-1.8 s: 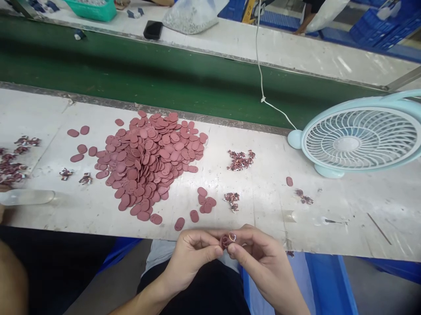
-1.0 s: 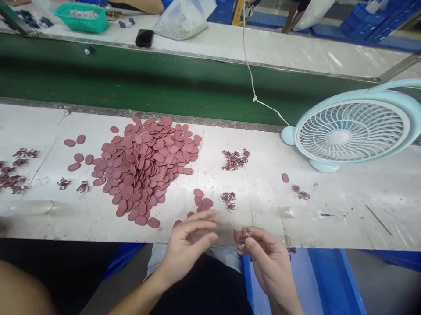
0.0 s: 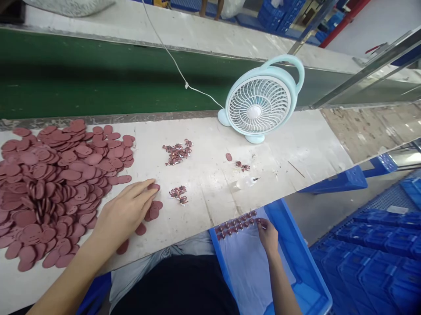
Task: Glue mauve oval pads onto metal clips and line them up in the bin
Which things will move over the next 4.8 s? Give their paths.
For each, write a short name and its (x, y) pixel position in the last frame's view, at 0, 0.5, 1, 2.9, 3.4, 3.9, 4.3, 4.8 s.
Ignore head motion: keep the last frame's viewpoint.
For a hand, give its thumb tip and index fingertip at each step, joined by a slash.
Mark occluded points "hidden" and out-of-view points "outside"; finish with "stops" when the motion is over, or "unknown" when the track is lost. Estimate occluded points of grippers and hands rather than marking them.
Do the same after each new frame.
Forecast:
clear glue bottle: (242, 184) (242, 184) (242, 184) (204, 237) (211, 238) (214, 234) (231, 182) (231, 183)
mauve oval pad: (154, 187) (155, 186) (129, 202) (156, 242) (156, 242) (154, 241) (148, 240) (145, 239)
left hand: (151, 198)/(158, 192) (152, 193)/(160, 195) (131, 201)/(136, 189) (159, 245)/(165, 226) (158, 244)/(164, 227) (157, 245)/(162, 228) (149, 246)/(154, 230) (147, 243)/(151, 228)
right hand: (257, 220)/(259, 218) (255, 219)/(258, 216) (272, 212)/(272, 211) (180, 240)/(183, 222) (190, 241)/(187, 224) (196, 235)/(192, 221) (234, 177)/(230, 173) (176, 204)/(179, 199)

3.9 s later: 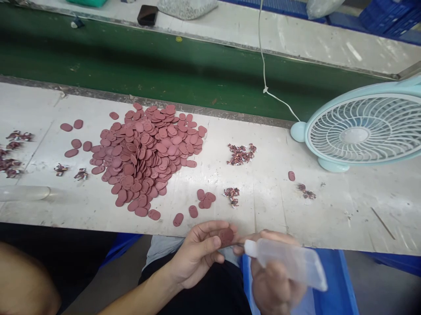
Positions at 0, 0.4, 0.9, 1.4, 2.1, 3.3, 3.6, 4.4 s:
clear glue bottle: (287, 261) (295, 207) stops
mauve oval pad: (225, 236) (220, 232) (214, 228) (223, 235) (224, 236) (298, 254) (306, 256) (298, 252)
metal clip: hidden hidden (234, 203) (232, 237) (231, 233) (300, 252) (309, 255) (300, 252)
mauve oval pad: (193, 211) (193, 211) (193, 211) (193, 211) (193, 211) (188, 215) (199, 228) (199, 224)
left hand: (223, 239)/(227, 225) (215, 236)/(220, 223) (211, 232)/(215, 219) (223, 244)/(222, 228) (222, 239)/(222, 242) (197, 216)/(198, 211) (205, 230)/(201, 230) (198, 225)/(203, 213)
right hand: (277, 255)/(267, 235) (305, 204)/(300, 196) (231, 205)/(234, 201) (231, 242)/(228, 236) (229, 239)/(227, 235) unknown

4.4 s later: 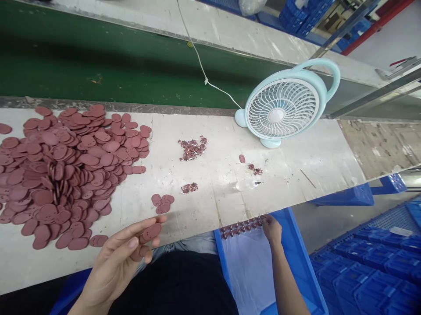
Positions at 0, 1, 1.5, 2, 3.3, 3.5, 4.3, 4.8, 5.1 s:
clear glue bottle: (245, 186) (244, 186) (224, 238) hidden (244, 186) stops
mauve oval pad: (151, 232) (166, 236) (169, 240) (167, 239) (153, 235) (146, 234) (162, 239) stops
left hand: (143, 235)/(153, 220) (163, 233)/(170, 222) (168, 240)/(176, 225) (168, 238)/(176, 224) (151, 235)/(159, 223) (142, 234)/(153, 221) (162, 243)/(165, 229) (165, 248)/(162, 246) (165, 246)/(165, 252)
right hand: (261, 216)/(264, 215) (258, 185)/(242, 177) (212, 239)/(212, 219) unknown

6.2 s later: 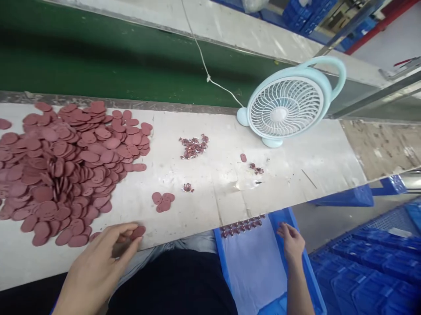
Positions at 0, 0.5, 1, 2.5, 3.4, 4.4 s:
clear glue bottle: (245, 185) (245, 185) (245, 185) (211, 245) (217, 238) (215, 251)
mauve oval pad: (281, 230) (270, 218) (268, 215) hidden hidden hidden
metal clip: (283, 227) (271, 217) (268, 215) hidden hidden hidden
mauve oval pad: (137, 233) (133, 237) (143, 244) (160, 246) (161, 241) (150, 245)
left hand: (140, 241)/(135, 230) (136, 243)/(133, 235) (138, 244)/(145, 236) (171, 248)/(180, 227) (171, 240)/(180, 225) (165, 247)/(171, 226)
right hand: (285, 221)/(283, 223) (268, 215)/(271, 214) (277, 211)/(278, 211) (202, 242)/(207, 226) (210, 238)/(209, 221) (206, 259)/(204, 231)

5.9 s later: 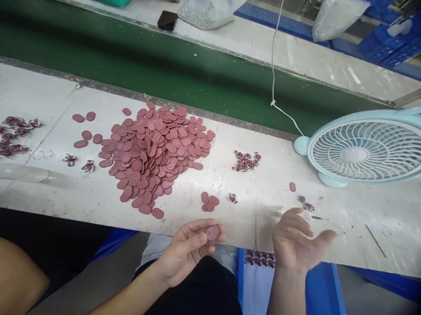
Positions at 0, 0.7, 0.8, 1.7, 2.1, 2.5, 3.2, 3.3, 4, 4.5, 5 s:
clear glue bottle: (291, 214) (291, 214) (291, 214) (291, 214) (291, 214) (291, 214) (291, 214) (291, 214) (291, 214) (289, 219) (278, 246)
mauve oval pad: (212, 233) (209, 230) (212, 231) (226, 241) (227, 239) (303, 264) (296, 273) (296, 271) hidden hidden hidden
metal clip: (232, 199) (241, 210) (247, 224) (234, 241) (235, 236) (313, 270) (300, 274) (299, 272) hidden hidden hidden
mauve oval pad: hidden hidden hidden (209, 208) (209, 208) (215, 207) (220, 222) (224, 226) (219, 229) (223, 235) (218, 236)
left hand: (209, 235)/(216, 222) (207, 232)/(213, 222) (210, 233)/(216, 222) (222, 248)/(220, 250) (225, 246)/(224, 249) (209, 221)/(216, 213) (215, 226)/(215, 219) (217, 230)/(217, 223) (207, 225)/(209, 218) (217, 235)/(222, 226) (219, 238)/(225, 227)
right hand: (322, 225)/(300, 209) (244, 214)/(239, 209) (249, 225)/(245, 218) (231, 248)/(229, 243) (232, 245)/(232, 240) (313, 272)/(312, 266) (298, 270)/(299, 270) (296, 269)/(298, 269) (344, 271)/(322, 263) (310, 214)/(295, 206) (264, 240)/(254, 231)

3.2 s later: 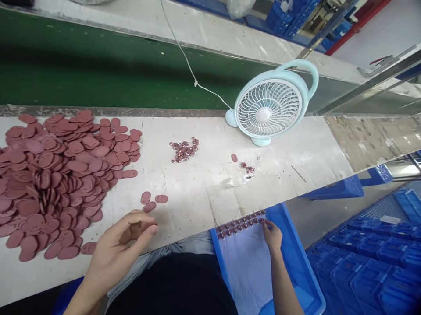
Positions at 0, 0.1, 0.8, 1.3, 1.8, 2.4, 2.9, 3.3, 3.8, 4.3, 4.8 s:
clear glue bottle: (236, 181) (236, 181) (236, 181) (228, 189) (210, 220) (205, 225) (206, 231) (205, 231) (231, 182) stops
mauve oval pad: (147, 227) (150, 229) (146, 234) (147, 240) (129, 248) (125, 248) (130, 249) (130, 248) (123, 244) (115, 250) (118, 240)
bunch of metal clips: hidden hidden hidden hidden hidden hidden hidden hidden hidden (166, 155) (179, 205)
left hand: (155, 230)/(153, 223) (156, 233)/(155, 226) (142, 235)/(146, 225) (157, 238)/(162, 226) (153, 242)/(160, 227) (151, 243)/(159, 226) (153, 243)/(161, 227) (154, 242)/(160, 227) (140, 240)/(149, 227) (129, 242)/(136, 228) (126, 237)/(134, 224)
right hand: (263, 220)/(265, 220) (262, 220)/(264, 219) (278, 208)/(266, 209) (237, 178)/(224, 176) (192, 223)/(186, 217) (187, 231)/(186, 217) (191, 233)/(187, 223) (196, 232)/(190, 219) (241, 183)/(233, 175) (173, 177)/(170, 164) (198, 204)/(193, 191)

